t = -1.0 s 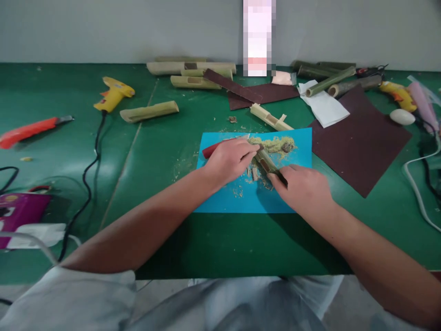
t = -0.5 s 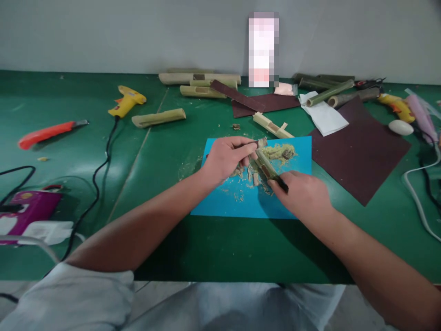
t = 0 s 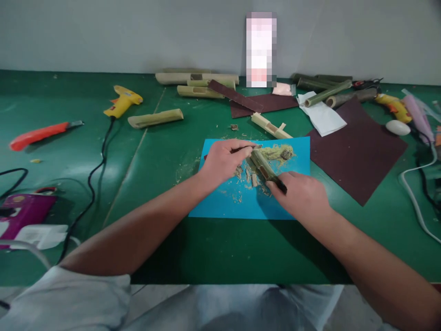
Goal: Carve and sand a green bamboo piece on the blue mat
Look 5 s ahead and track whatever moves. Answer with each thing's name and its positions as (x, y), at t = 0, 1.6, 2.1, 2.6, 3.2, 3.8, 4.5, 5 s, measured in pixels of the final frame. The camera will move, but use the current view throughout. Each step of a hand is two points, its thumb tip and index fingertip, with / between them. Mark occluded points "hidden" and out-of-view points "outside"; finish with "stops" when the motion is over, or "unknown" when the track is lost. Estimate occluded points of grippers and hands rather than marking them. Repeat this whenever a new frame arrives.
small folded sandpaper piece: (251, 147) hidden hidden (269, 168) (264, 161) (266, 163) (265, 164) (256, 150)

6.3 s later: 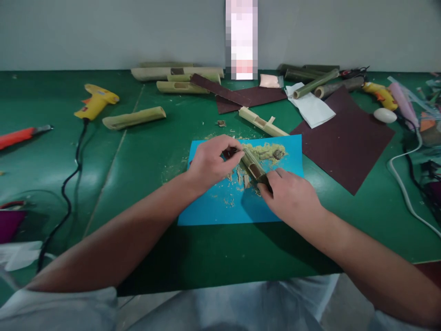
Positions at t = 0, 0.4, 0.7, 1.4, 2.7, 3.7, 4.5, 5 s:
small folded sandpaper piece: (234, 151) (250, 157) (249, 159) (243, 148) (240, 154) (255, 164) (245, 155) (245, 153)
left hand: (242, 152)/(242, 153) (247, 158)/(247, 154) (247, 160)/(254, 156) (239, 149)/(244, 149) (242, 158)/(247, 153) (247, 164)/(253, 159) (245, 163)/(250, 160) unknown

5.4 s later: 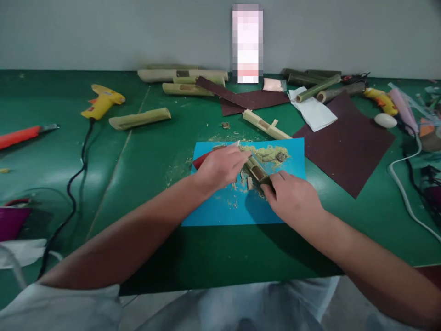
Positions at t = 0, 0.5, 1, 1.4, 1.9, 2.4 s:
small folded sandpaper piece: (249, 154) (250, 159) (253, 165) (252, 161) (255, 164) (248, 153)

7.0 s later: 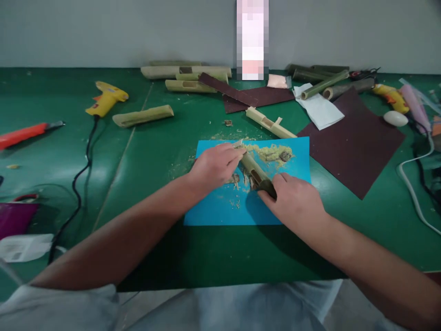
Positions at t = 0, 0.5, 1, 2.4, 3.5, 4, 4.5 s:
small folded sandpaper piece: (243, 152) (246, 156) (250, 161) (247, 151) (252, 158) (256, 164) (255, 165)
left hand: (244, 165)/(249, 158) (248, 170)/(254, 163) (250, 172)/(256, 165) (248, 163)/(253, 155) (250, 164)/(256, 156) (257, 182)/(262, 175) (255, 181)/(262, 172)

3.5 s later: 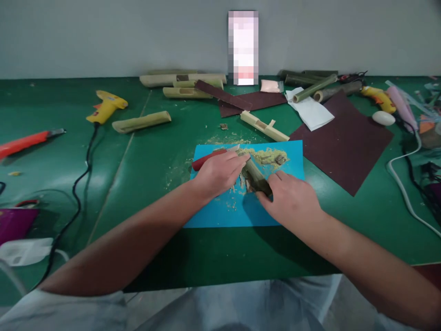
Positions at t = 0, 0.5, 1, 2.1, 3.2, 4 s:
green bamboo tube with a slot: (256, 177) (257, 178) (257, 179) (253, 178) (257, 167) (255, 176)
small folded sandpaper piece: (247, 159) (250, 165) (250, 165) (232, 157) (234, 148) (245, 157)
left hand: (245, 165)/(250, 157) (252, 181)/(257, 175) (249, 181)/(257, 172) (235, 149)/(234, 162) (231, 148)/(236, 158) (241, 165)/(249, 157)
right hand: (263, 190)/(271, 190) (261, 194)/(271, 194) (262, 196)/(272, 195) (250, 159)/(238, 157) (269, 178)/(272, 174) (263, 188)/(268, 189)

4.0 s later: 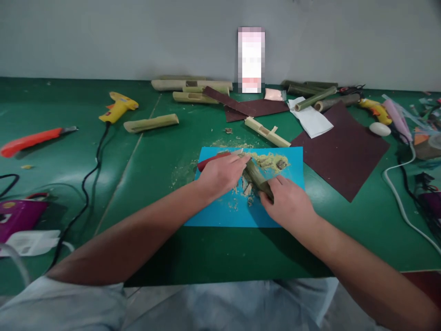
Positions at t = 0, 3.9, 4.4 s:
small folded sandpaper piece: (248, 160) (258, 178) (248, 162)
left hand: (244, 168)/(251, 161) (252, 178)/(256, 172) (246, 166)/(252, 160)

